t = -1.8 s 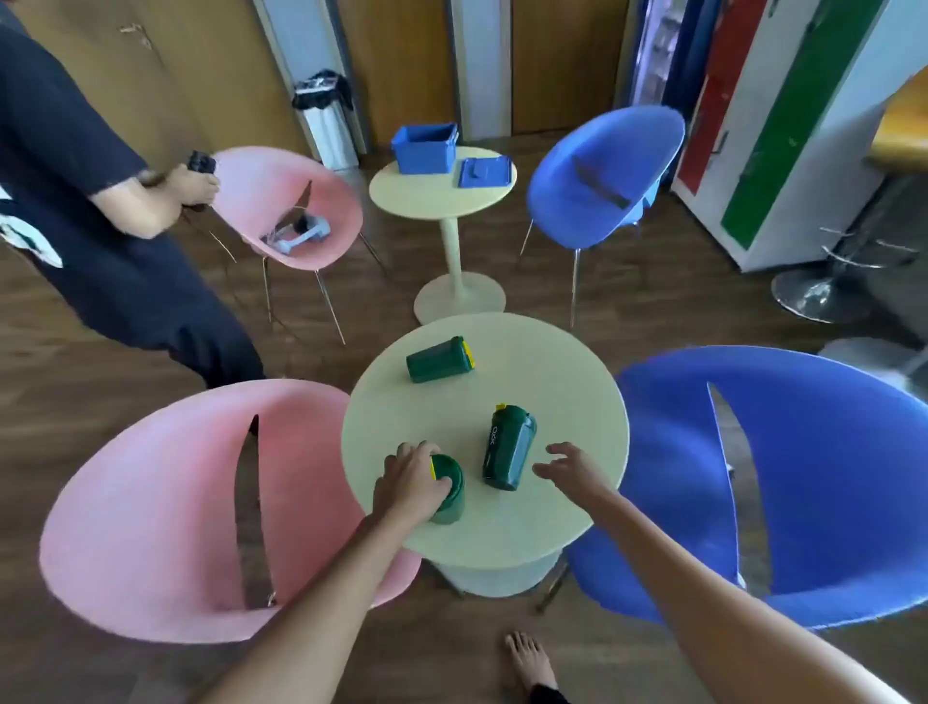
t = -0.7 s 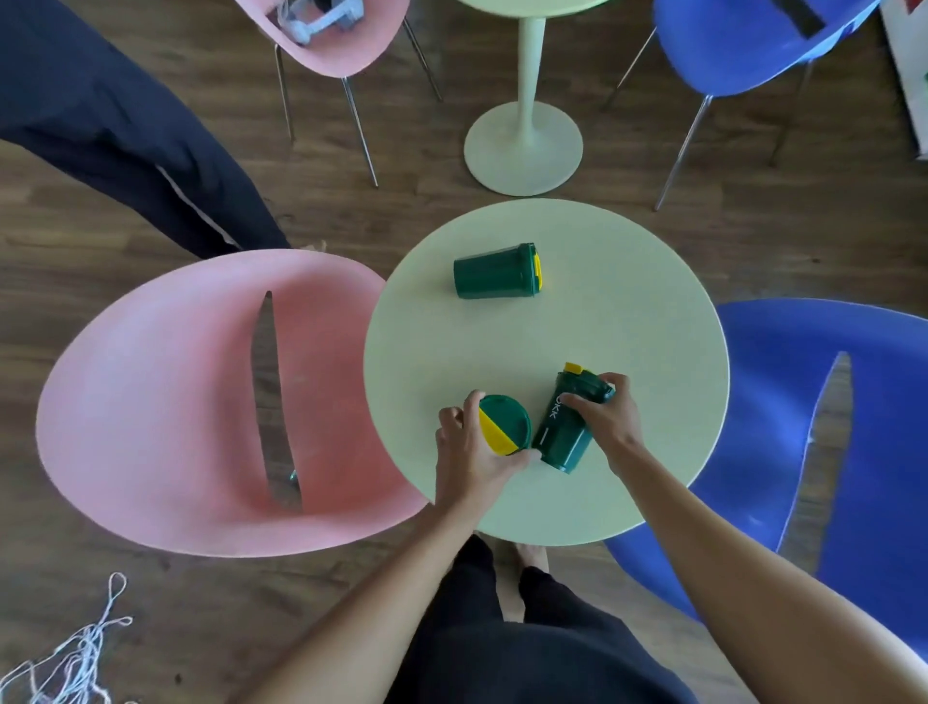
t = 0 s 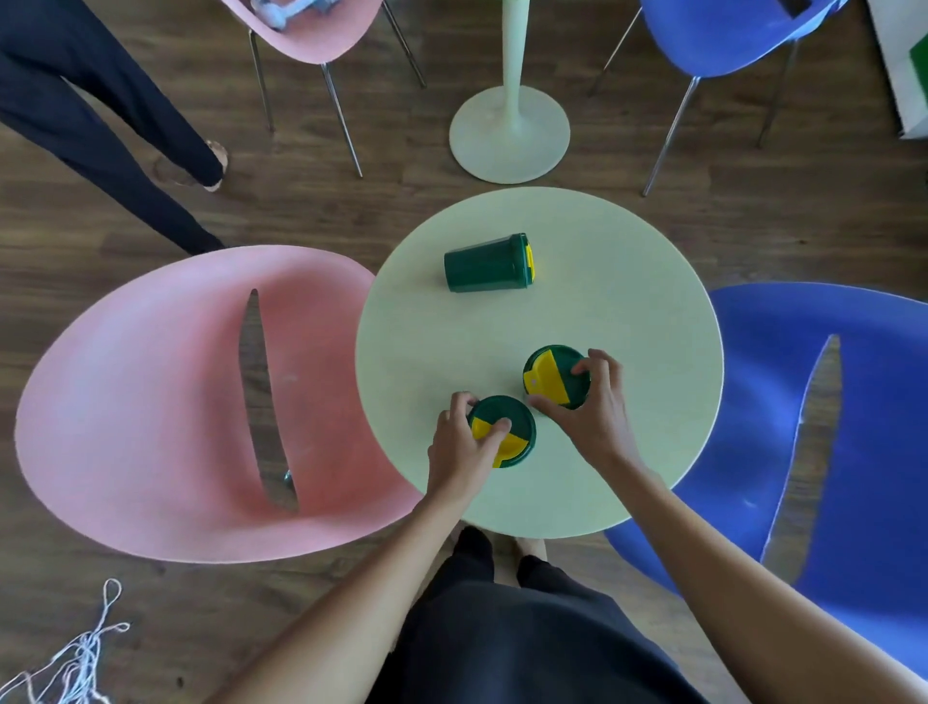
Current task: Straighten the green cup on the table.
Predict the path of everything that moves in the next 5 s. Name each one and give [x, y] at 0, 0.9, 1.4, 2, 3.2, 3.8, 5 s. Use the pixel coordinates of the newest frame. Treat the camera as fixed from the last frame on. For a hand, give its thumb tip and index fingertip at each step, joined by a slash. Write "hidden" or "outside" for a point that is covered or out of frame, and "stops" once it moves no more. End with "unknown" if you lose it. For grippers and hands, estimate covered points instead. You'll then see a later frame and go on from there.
green cup with yellow lid tab: [502, 431] [503, 432] [529, 403] stops
green cup with yellow lid tab: [555, 377] [567, 379] [559, 333] [555, 329] [555, 330] [556, 328] [576, 338]
green cup with yellow lid tab: [489, 264] [489, 264] [489, 264] [489, 264] [514, 264] [481, 321] [490, 331]
left hand: [507, 417]/[483, 404] [508, 421]/[492, 409] [534, 390]/[514, 384] [527, 362]/[506, 370] [535, 265]/[496, 255] [492, 332]/[473, 304] [605, 314]/[612, 307]
right hand: [532, 402]/[573, 374] [555, 376]/[545, 349] [556, 319]/[569, 303] [555, 311]/[570, 296] [553, 313]/[568, 300] [555, 314]/[567, 304] [702, 333]/[698, 312]

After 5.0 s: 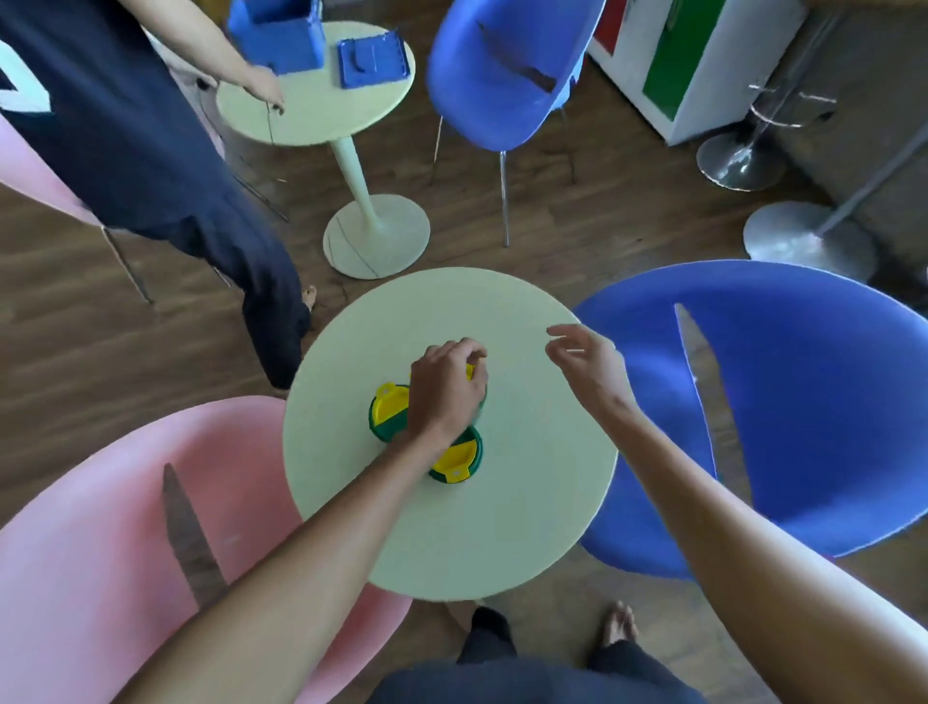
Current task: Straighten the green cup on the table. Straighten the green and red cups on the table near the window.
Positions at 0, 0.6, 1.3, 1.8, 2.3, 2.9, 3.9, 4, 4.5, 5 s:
left hand: [478, 362]/[482, 353] outside outside outside outside outside outside outside outside outside
right hand: [553, 348]/[545, 333] outside outside outside outside outside outside outside outside outside

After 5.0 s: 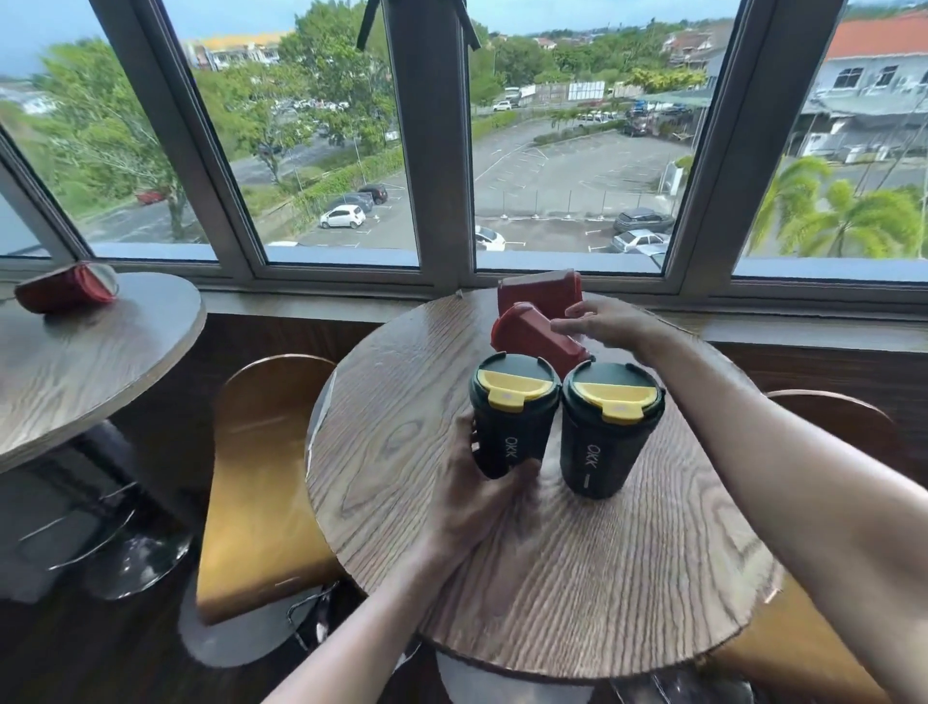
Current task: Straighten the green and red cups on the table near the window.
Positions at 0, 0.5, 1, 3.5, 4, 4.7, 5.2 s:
red cup with grey lid tab: [536, 338] [555, 330] [603, 338] hidden hidden [614, 347] [609, 347]
red cup with grey lid tab: [539, 292] [539, 292] [539, 292] hidden hidden [517, 330] [518, 331]
right hand: [546, 323]/[558, 329] [557, 360]/[565, 340] [603, 377]/[601, 337] unknown

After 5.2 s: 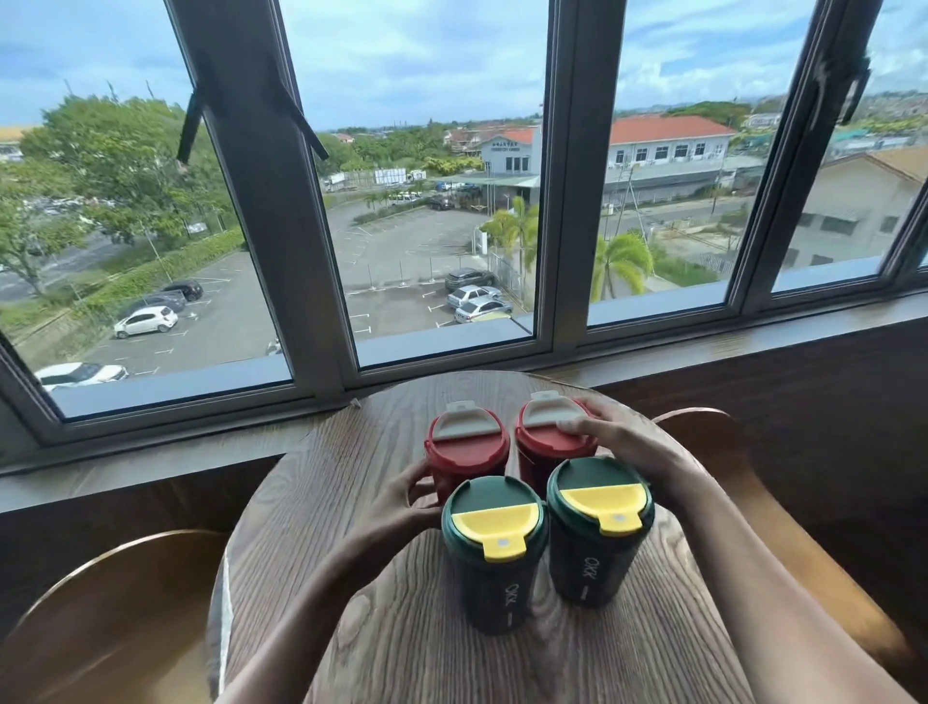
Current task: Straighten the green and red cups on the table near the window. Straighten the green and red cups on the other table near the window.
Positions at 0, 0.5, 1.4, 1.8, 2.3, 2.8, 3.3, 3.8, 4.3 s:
left hand: [467, 510]/[465, 466] [389, 472]/[401, 437] unknown
right hand: [563, 427]/[551, 412] [555, 384]/[548, 361] outside outside outside outside outside outside outside

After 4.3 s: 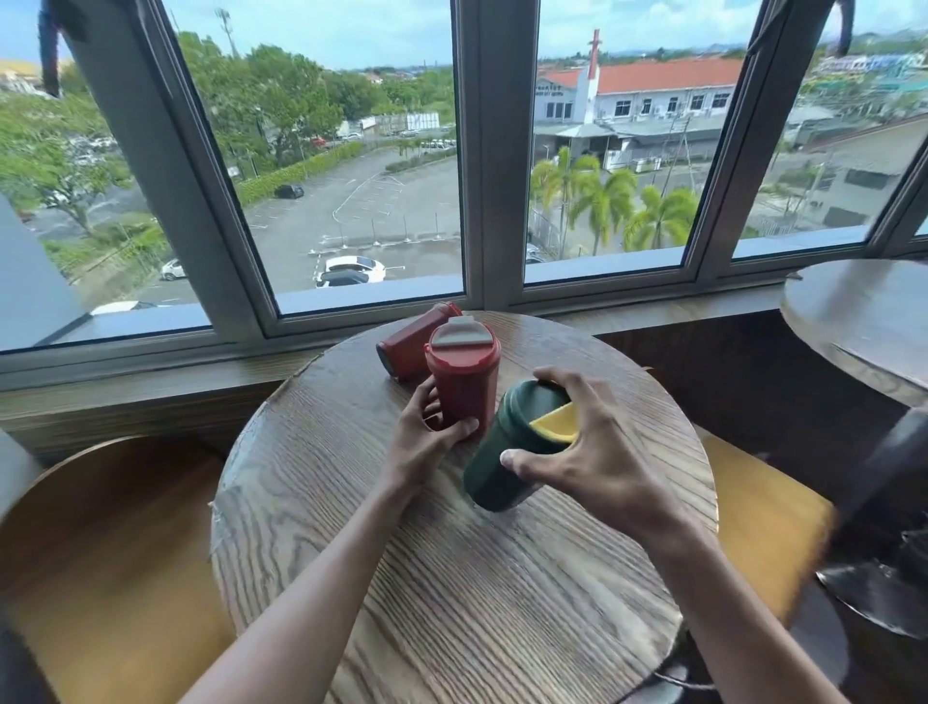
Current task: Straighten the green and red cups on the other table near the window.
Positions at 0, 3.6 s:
green cup with yellow lid tab: [519, 443] [513, 419]
red cup with grey lid tab: [464, 375] [462, 353]
red cup with grey lid tab: [412, 345] [423, 433]
left hand: [478, 428]/[450, 384] [446, 472]/[413, 432]
right hand: [503, 460]/[528, 369] [496, 476]/[521, 415]

